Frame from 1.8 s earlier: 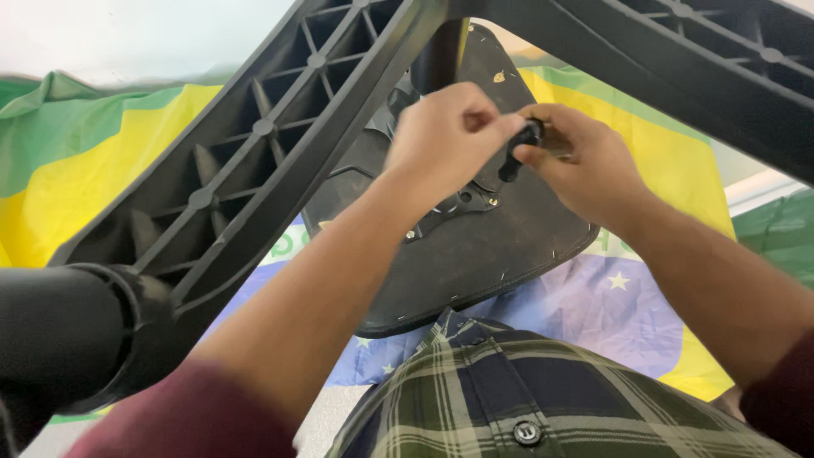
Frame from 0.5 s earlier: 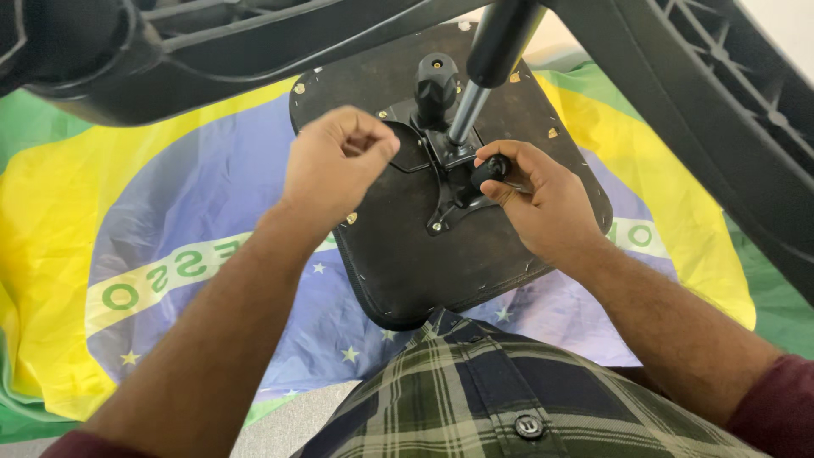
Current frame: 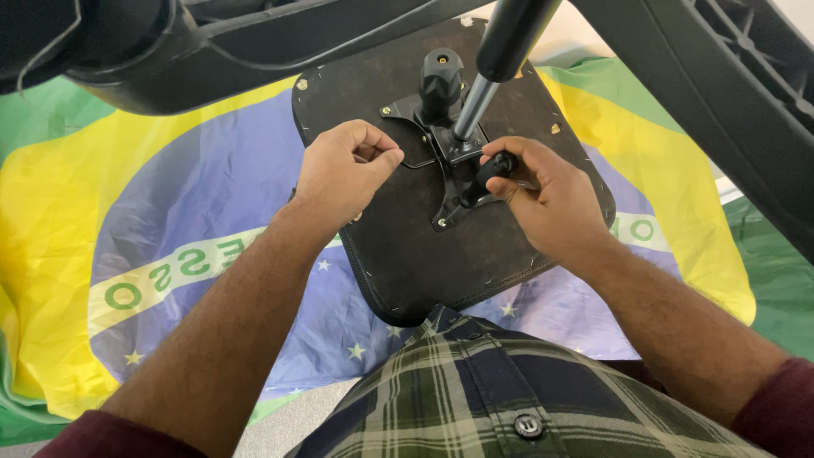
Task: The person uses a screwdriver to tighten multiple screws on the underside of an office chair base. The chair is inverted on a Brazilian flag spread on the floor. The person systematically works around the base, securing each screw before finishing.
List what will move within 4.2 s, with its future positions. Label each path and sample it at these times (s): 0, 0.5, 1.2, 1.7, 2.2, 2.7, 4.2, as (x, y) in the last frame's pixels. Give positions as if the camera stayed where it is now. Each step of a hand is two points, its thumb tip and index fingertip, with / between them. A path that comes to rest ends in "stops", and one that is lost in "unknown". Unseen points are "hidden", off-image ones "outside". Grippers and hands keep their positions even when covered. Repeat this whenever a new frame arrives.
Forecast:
black-handled screwdriver: (481, 183) (479, 185) (475, 190) (467, 193) (516, 190) (652, 218) hidden
left hand: (395, 157)/(388, 160) (422, 152)/(415, 152) (507, 158)/(464, 148) (505, 169)/(462, 158) (478, 208)/(442, 201) (427, 287)/(428, 231) (336, 202)/(330, 191)
right hand: (489, 184)/(489, 153) (488, 188)/(488, 157) (480, 191)/(480, 147) (496, 193)/(473, 166) (548, 185)/(549, 159) (686, 238)/(672, 244) (488, 53)/(557, 39)

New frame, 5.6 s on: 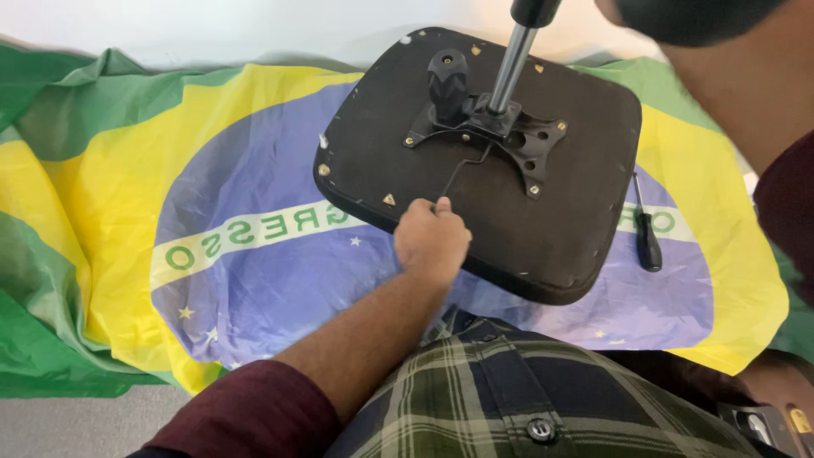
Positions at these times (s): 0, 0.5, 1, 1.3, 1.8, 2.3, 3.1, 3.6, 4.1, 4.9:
black-handled screwdriver: (645, 229) (645, 229) (645, 229) (645, 229) (639, 259) (673, 239) (511, 143) (475, 127) (465, 133) (452, 134)
black office chair: (490, 127) (478, 118) (480, 106) (489, 116) (498, 121) stops
left hand: (445, 199)/(442, 216) (489, 220)/(483, 225) (513, 229)/(500, 222) (517, 244)/(501, 240) (438, 248)/(435, 250) (411, 212)/(410, 214) (423, 216)/(415, 184) (426, 219)/(415, 185) (424, 190)/(420, 179) (466, 89)/(423, 94)

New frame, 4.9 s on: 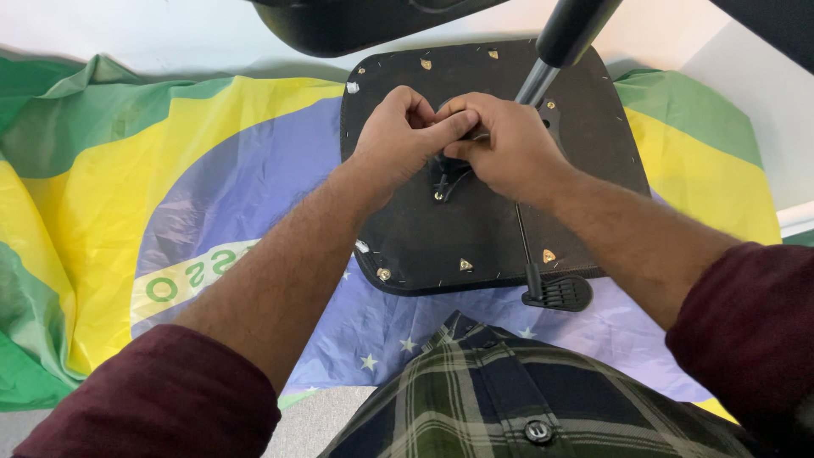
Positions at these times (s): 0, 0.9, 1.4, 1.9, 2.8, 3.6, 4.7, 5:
black-handled screwdriver: (454, 160) (426, 223) (413, 237) (416, 239) (410, 244) (407, 235) (410, 254) (403, 255)
left hand: (468, 122)/(431, 126) (378, 247)/(374, 244) (382, 277)/(383, 272) (386, 278)/(386, 273) (386, 278)/(387, 273) (389, 211)/(393, 232) (421, 229)/(405, 224) (418, 235)/(406, 226)
right hand: (451, 147)/(441, 122) (432, 216)/(437, 187) (419, 238)/(419, 210) (420, 241)/(420, 214) (415, 252)/(408, 223) (400, 250)/(417, 218) (403, 273)/(385, 242) (398, 275)/(387, 256)

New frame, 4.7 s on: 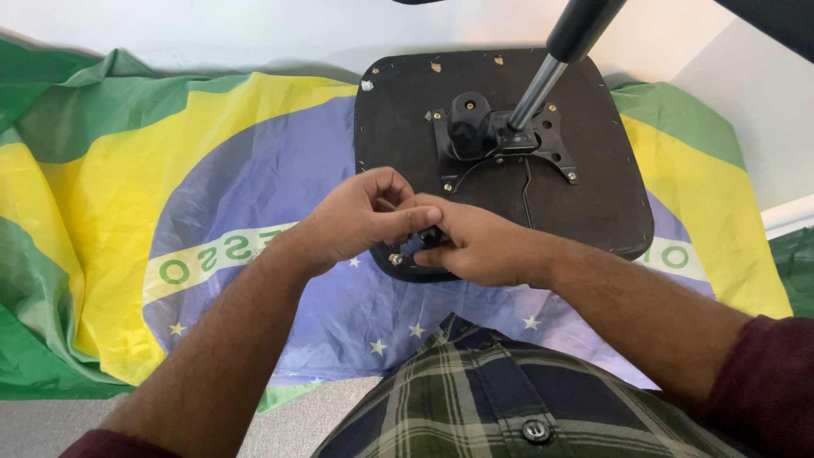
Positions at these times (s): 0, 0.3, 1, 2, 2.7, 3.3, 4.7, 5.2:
black-handled screwdriver: (422, 238) (416, 240) (414, 218) (423, 229) (528, 214) (489, 215) (479, 215) (480, 215)
left hand: (433, 215)/(413, 210) (429, 220)/(414, 212) (437, 225)/(427, 196) (458, 187)/(466, 197) (452, 251)/(455, 239) (445, 257)/(442, 248) (506, 180)/(492, 177) (507, 181)/(496, 175)
right hand: (412, 259)/(394, 227) (407, 261)/(396, 241) (423, 233)/(400, 197) (439, 223)/(429, 198) (543, 210)/(551, 182) (496, 216)/(504, 188) (492, 217)/(478, 190) (474, 213)/(481, 186)

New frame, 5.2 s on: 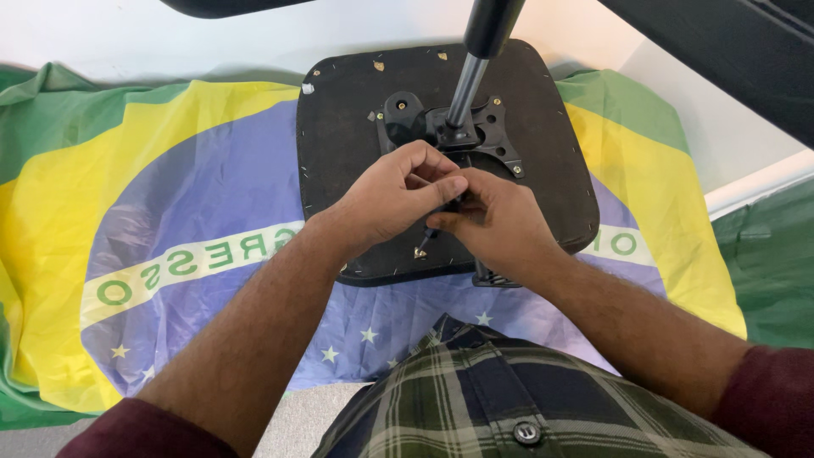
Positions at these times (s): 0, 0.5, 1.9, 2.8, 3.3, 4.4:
black-handled screwdriver: (439, 220) (501, 210) (604, 210) (561, 228) (535, 215) (539, 228)
left hand: (461, 185)/(452, 179) (607, 69)/(557, 102) (455, 234)/(460, 239) (444, 247)/(457, 253) (507, 173)/(481, 190) (549, 210)/(510, 205)
right hand: (432, 219)/(438, 191) (480, 207)/(487, 196) (544, 211)/(548, 187) (501, 244)/(506, 212) (481, 231)/(496, 202) (505, 263)/(525, 243)

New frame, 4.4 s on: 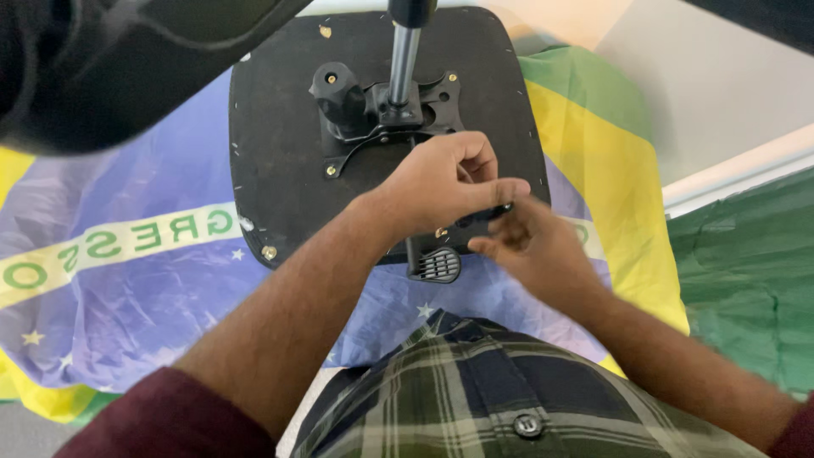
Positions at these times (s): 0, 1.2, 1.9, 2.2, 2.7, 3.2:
black-handled screwdriver: (483, 212) (480, 189) (590, 219) (557, 245) stops
left hand: (518, 193)/(480, 188) (502, 165)/(471, 163) (358, 221)/(347, 227) (385, 234)/(372, 236) (362, 177)/(351, 180) (280, 215)/(238, 201)
right hand: (474, 248)/(495, 227) (502, 201)/(489, 167) (593, 245)/(605, 237) (562, 252)/(573, 240) (519, 171)/(522, 159) outside

